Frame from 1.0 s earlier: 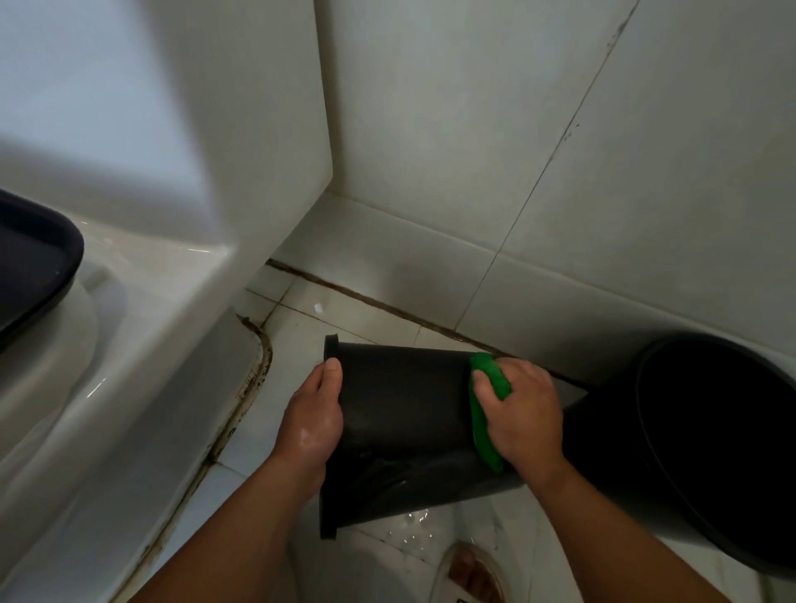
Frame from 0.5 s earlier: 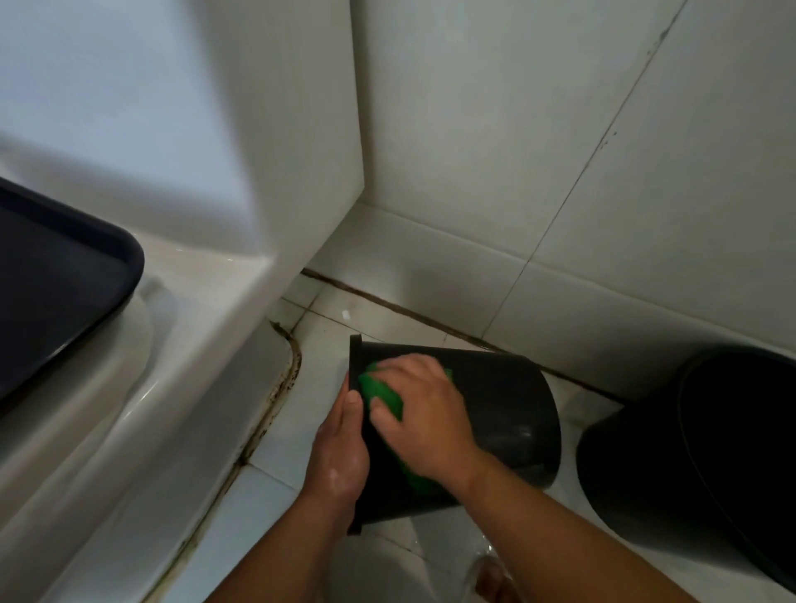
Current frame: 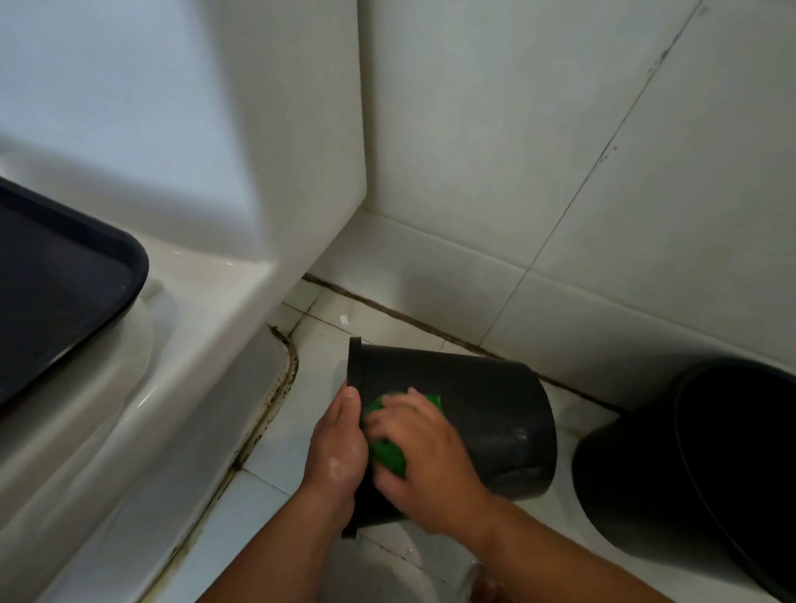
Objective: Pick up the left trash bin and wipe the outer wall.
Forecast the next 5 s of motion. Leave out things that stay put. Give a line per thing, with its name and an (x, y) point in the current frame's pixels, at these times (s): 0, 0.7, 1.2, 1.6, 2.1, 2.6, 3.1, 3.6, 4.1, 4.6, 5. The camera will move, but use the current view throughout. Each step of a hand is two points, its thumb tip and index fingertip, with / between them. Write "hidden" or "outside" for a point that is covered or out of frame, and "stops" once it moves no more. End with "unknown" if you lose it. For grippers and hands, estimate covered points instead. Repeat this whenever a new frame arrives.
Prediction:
green cloth: (392, 441) (482, 419) (506, 435) (403, 459) (494, 400) (380, 426) (382, 443) (409, 450) (400, 434) (414, 412) (515, 410)
left hand: (353, 379)/(370, 387) (353, 386)/(378, 403) (358, 373)/(381, 393) (355, 382)/(356, 375) (358, 391)/(367, 372) (353, 384)/(371, 398) (354, 386)/(374, 397) (352, 378)/(365, 389) (349, 375)/(367, 381) (346, 388)/(370, 393) (356, 387)/(371, 396)
right hand: (373, 463)/(365, 438) (486, 383)/(489, 372) (510, 406)/(515, 391) (377, 475)/(380, 431) (495, 357)/(500, 362) (365, 442)/(366, 408) (365, 454)/(366, 416) (388, 466)/(391, 426) (375, 438)/(381, 407) (396, 372)/(404, 365) (514, 375)/(521, 376)

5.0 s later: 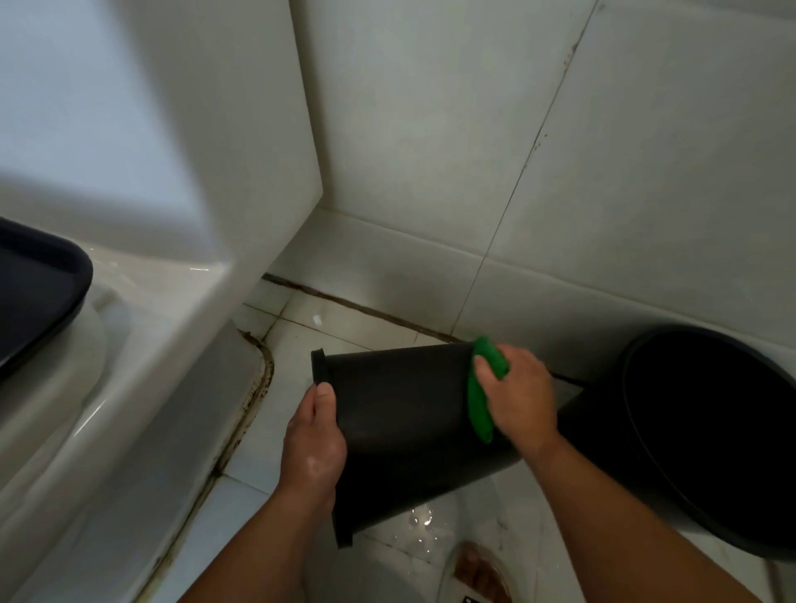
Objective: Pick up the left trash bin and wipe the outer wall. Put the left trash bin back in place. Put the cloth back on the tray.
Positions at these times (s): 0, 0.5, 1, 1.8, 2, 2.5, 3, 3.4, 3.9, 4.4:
black plastic trash bin: (417, 429) (408, 394) (450, 358) (441, 326) stops
green cloth: (481, 390) (572, 395) (646, 418) hidden hidden hidden hidden hidden hidden hidden
left hand: (324, 380)/(341, 388) (412, 362)/(410, 330) (495, 437)/(509, 401) unknown
right hand: (478, 357)/(486, 358) (569, 337)/(569, 345) (647, 353)/(638, 353) unknown

